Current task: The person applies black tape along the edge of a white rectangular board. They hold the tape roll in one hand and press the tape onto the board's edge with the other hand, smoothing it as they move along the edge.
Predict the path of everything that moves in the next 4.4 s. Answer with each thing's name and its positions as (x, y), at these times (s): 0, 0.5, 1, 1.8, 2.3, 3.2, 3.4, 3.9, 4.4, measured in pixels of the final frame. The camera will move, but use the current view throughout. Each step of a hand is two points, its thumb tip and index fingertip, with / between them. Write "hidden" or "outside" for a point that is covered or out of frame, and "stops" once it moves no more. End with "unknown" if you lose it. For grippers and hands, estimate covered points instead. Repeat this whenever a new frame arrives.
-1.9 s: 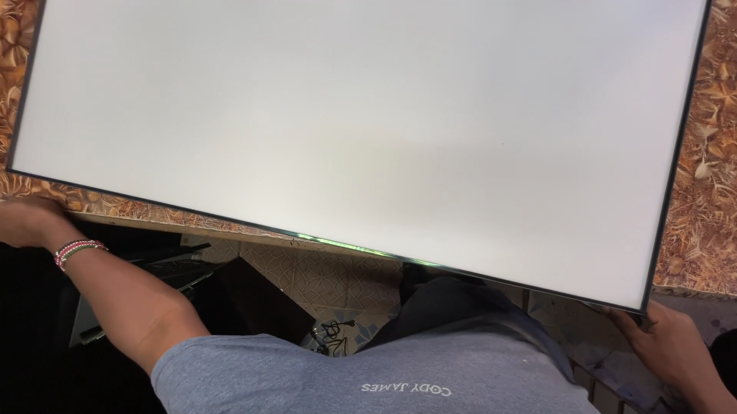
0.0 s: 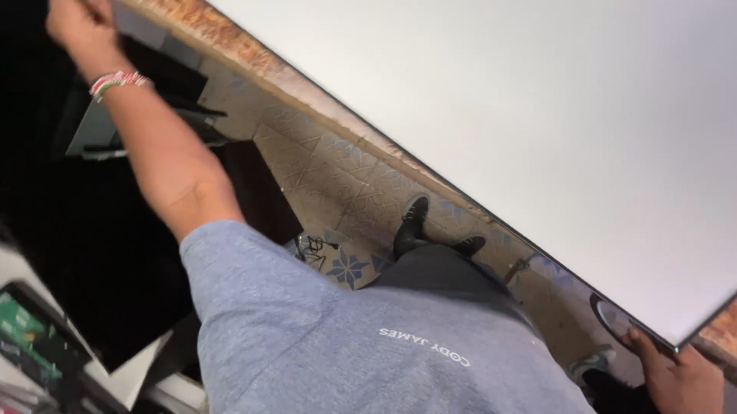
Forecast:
white rectangular board with black edges: (553, 115) (497, 40) (549, 112) (634, 300) stops
black tape roll: (622, 324) (621, 333) (624, 356) (658, 386) (677, 397) (689, 397) (685, 394) (674, 385) (672, 381)
small metal blade: hidden hidden hidden hidden (711, 371) hidden hidden (662, 349) (663, 345)
left hand: outside (310, 181)/(305, 178) (605, 369)/(608, 364) (667, 400)/(666, 389) (669, 385)/(639, 369) (674, 373)/(687, 374) (674, 372)/(688, 374) (662, 371)/(643, 387) (664, 368)/(663, 374)
right hand: (632, 337)/(643, 339) (631, 341)/(627, 330) (639, 359)/(634, 356) (674, 405)/(683, 384) outside/(736, 379) (687, 365)/(674, 359) (693, 358)/(673, 359) (660, 340)/(661, 354) (667, 340)/(663, 351)

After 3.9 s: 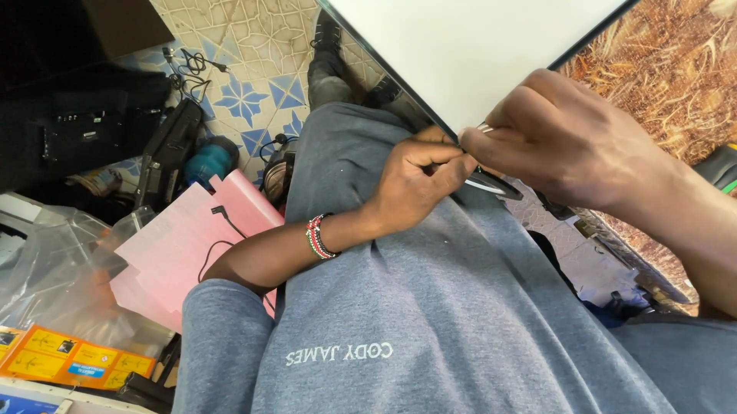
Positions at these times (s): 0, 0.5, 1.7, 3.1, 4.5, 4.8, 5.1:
white rectangular board with black edges: (466, 46) (466, 46) (466, 46) (466, 46) outside outside outside
black tape roll: (481, 181) (483, 176) (509, 209) outside outside outside outside
small metal blade: (485, 128) (492, 126) hidden outside hidden hidden hidden
left hand: (472, 159)/(445, 186) (480, 157)/(476, 168) (522, 196)/(535, 201) outside unknown
right hand: (490, 117)/(476, 131) (502, 120)/(486, 131) (506, 120)/(523, 133) outside outside outside outside

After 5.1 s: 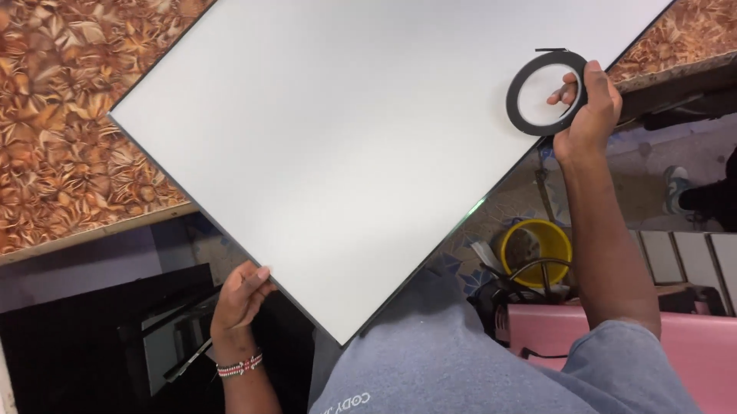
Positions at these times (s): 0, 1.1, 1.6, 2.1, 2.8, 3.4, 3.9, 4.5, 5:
white rectangular board with black edges: (374, 121) (455, 167) (432, 163) (432, 163) (432, 163) (432, 163) (432, 163) (432, 163) (419, 205)
black tape roll: (547, 93) (615, 125) (360, 314) (267, 270) (244, 262) (234, 260) (239, 254) (235, 245) (245, 243)
small metal blade: hidden hidden (376, 299) (290, 253) (259, 242) (255, 232) (251, 223) (248, 215) (254, 215)
left hand: (265, 270)/(255, 282) (424, 322)/(419, 316) (315, 344)/(340, 295) (237, 267)/(251, 257) (222, 262)/(230, 251) (207, 260)/(217, 250) (180, 209)/(187, 203) (183, 201)/(221, 230) (198, 206)/(227, 228)
right hand: (593, 66)/(581, 81) (630, 123)/(630, 129) (369, 320)/(369, 308) (271, 269)/(279, 263) (250, 262)/(245, 249) (233, 264)/(238, 253) (238, 238)/(238, 235) (235, 228)/(236, 231) (240, 231)/(243, 228)

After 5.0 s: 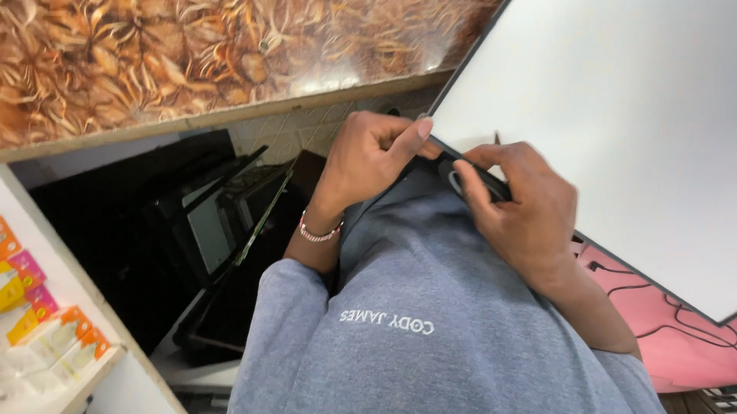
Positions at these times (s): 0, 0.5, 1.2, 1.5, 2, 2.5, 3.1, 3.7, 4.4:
white rectangular board with black edges: (622, 115) (676, 108) (623, 119) (623, 119) (623, 119) (623, 119) (623, 119) (577, 103) (563, 86)
left hand: (433, 122)/(439, 153) (435, 123)/(444, 152) (432, 142)/(450, 129) (432, 141)/(448, 130) (427, 140)/(442, 121) (391, 110)/(406, 124) (412, 116)/(425, 150) (425, 129)/(398, 150) (421, 117)/(417, 150)

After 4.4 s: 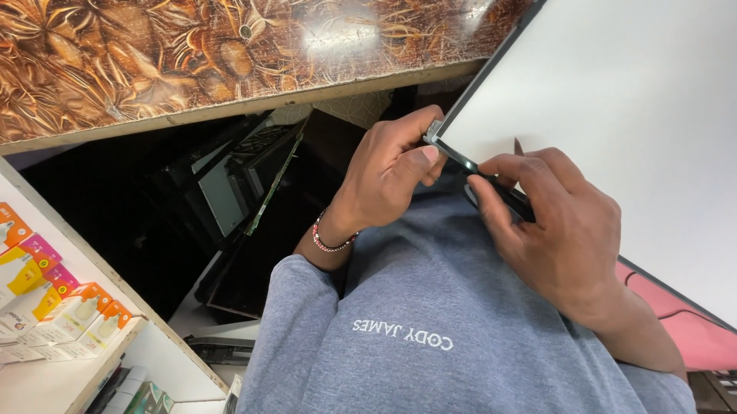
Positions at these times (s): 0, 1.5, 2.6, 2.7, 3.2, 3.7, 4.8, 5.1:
left hand: (437, 145)/(432, 168) (438, 141)/(428, 161) (441, 125)/(428, 160) (437, 125)/(431, 163) (433, 136)/(432, 163) (429, 141)/(435, 166) (437, 140)/(430, 161) (443, 142)/(432, 164)

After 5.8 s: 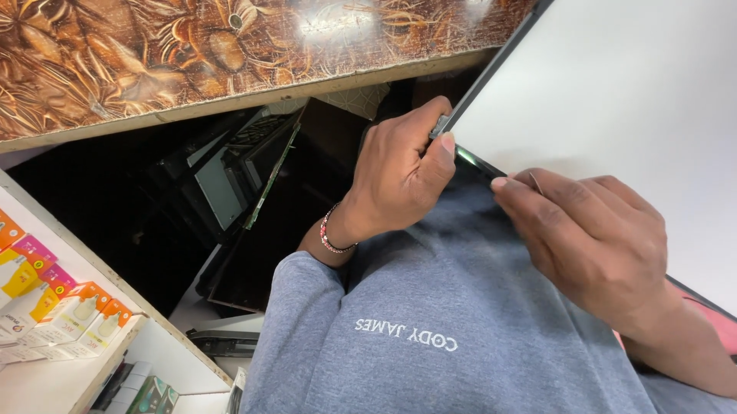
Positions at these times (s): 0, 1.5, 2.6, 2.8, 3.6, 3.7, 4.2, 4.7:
white rectangular board with black edges: (633, 109) (636, 115) outside outside outside outside outside outside
black tape roll: (486, 198) (500, 199) (502, 191) (500, 184) (484, 177) (475, 176) (462, 171) (467, 174)
small metal blade: (536, 184) (546, 190) (539, 170) (536, 167) (536, 163) (527, 158) (510, 133) (509, 134)
left hand: (453, 138)/(438, 147) (456, 131)/(437, 152) (501, 162)/(454, 108) (496, 154)/(452, 133) (454, 125)/(444, 146) (435, 102)/(431, 128) (449, 107)/(434, 117) (464, 115)/(453, 151)
right hand: (503, 194)/(504, 184) (513, 212)/(514, 186) (513, 215)/(516, 179) (511, 210)/(511, 176) (504, 207)/(508, 176) (497, 204)/(498, 170) (479, 182)/(475, 140) (481, 181)/(475, 140)

